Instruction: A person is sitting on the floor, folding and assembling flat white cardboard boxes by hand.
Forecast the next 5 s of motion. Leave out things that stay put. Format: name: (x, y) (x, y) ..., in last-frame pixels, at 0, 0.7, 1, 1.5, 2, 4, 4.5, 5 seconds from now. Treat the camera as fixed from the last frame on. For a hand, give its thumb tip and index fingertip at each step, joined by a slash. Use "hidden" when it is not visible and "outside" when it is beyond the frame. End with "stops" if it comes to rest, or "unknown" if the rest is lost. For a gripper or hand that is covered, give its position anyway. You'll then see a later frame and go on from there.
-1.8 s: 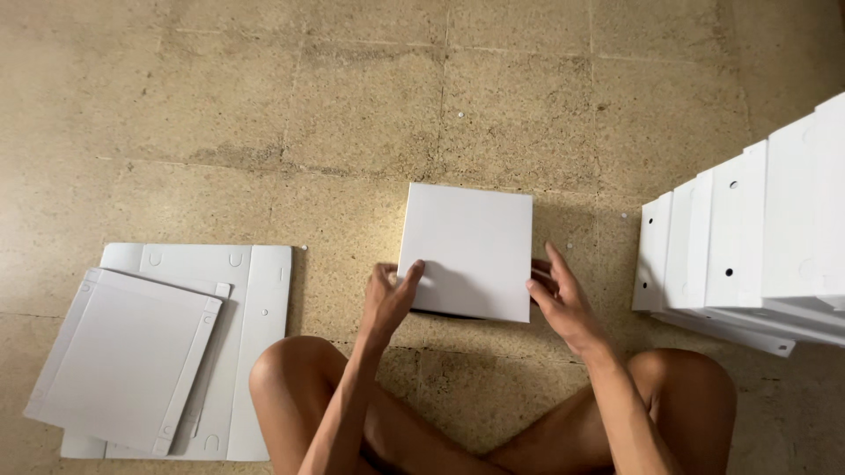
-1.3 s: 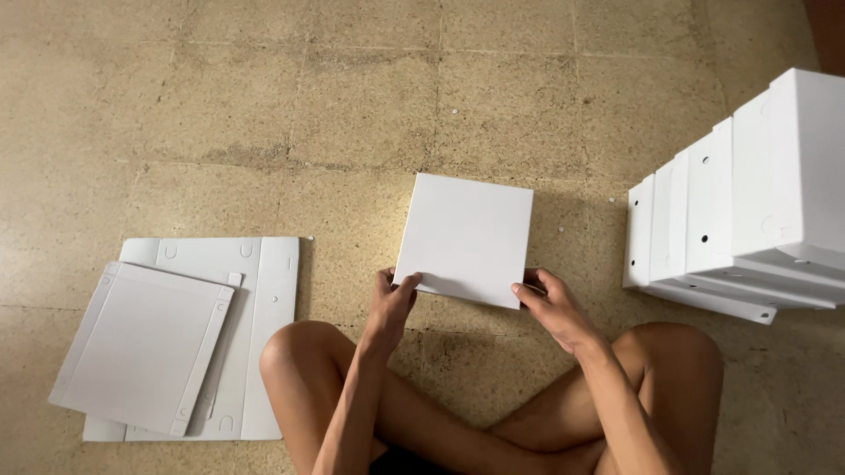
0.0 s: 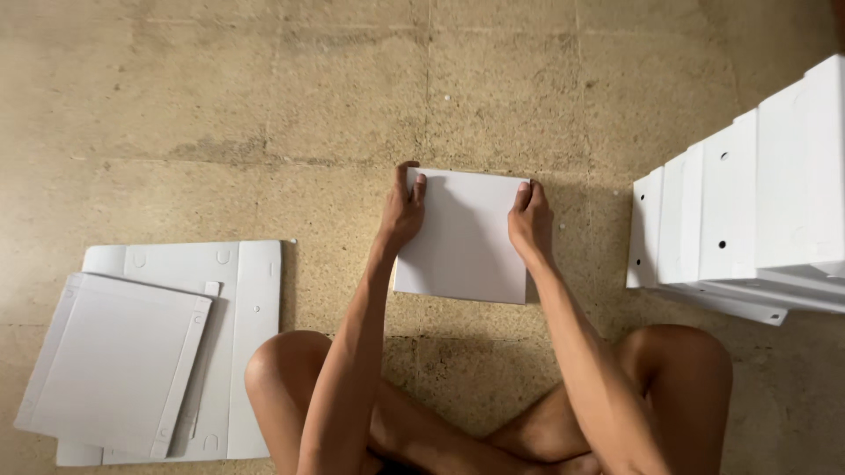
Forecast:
white cardboard box with lid: (463, 235) (462, 232) (463, 236) (770, 168) outside outside outside hidden
left hand: (421, 177)/(419, 164) (429, 209)/(412, 170) (403, 236)/(390, 223) (633, 178)/(591, 109) outside outside outside (521, 217)/(520, 195)
right hand: (526, 186)/(525, 183) (483, 219)/(512, 183) (511, 243)/(529, 231) outside outside unknown

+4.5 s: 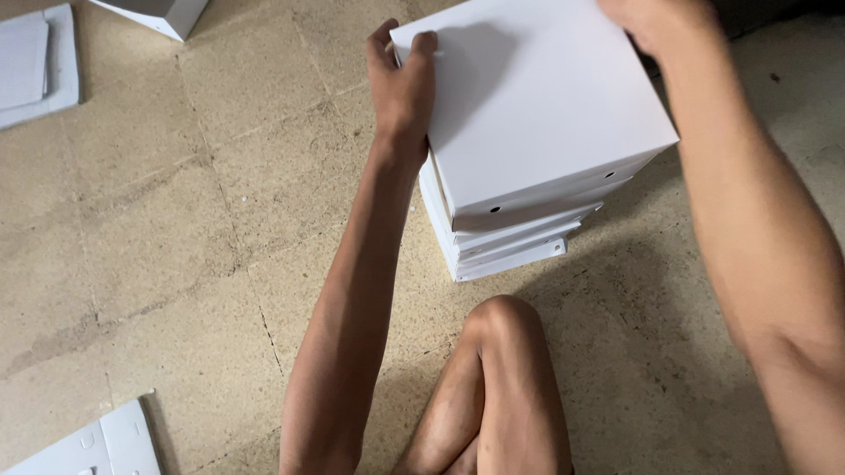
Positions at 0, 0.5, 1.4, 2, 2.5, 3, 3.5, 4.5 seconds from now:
white cardboard box with lid: (535, 106) hidden hidden hidden hidden hidden hidden (460, 123)
large white and grey cardboard box blank: (112, 449) (112, 449) outside outside outside outside (90, 283) (291, 333)
left hand: (423, 37)/(397, 23) (296, 282)/(294, 263) outside outside outside outside outside/(49, 472) (264, 363)/(230, 359)

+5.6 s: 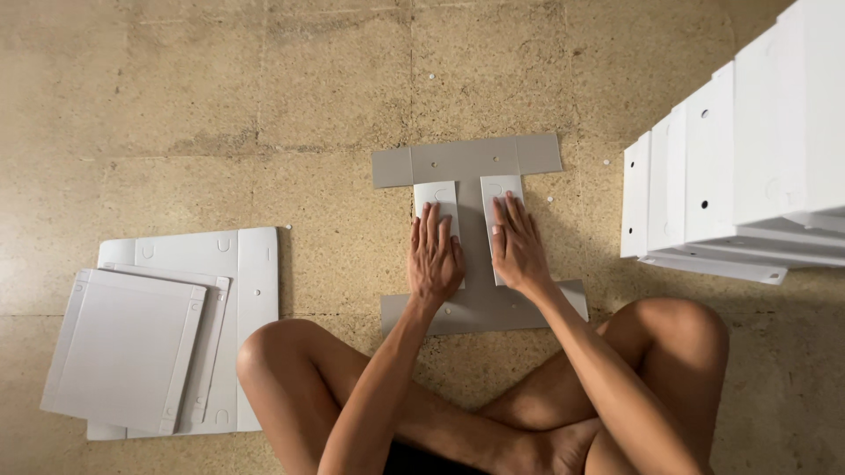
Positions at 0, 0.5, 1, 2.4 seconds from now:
large white and grey cardboard box blank: (473, 237) (472, 220) (471, 228) (474, 235)
left hand: (454, 239)/(450, 218) (469, 216)/(439, 177) (463, 216)/(442, 185) (427, 176)/(370, 169)
right hand: (494, 229)/(494, 200) (486, 210)/(496, 171) (478, 210)/(492, 177) (527, 149)/(533, 142)

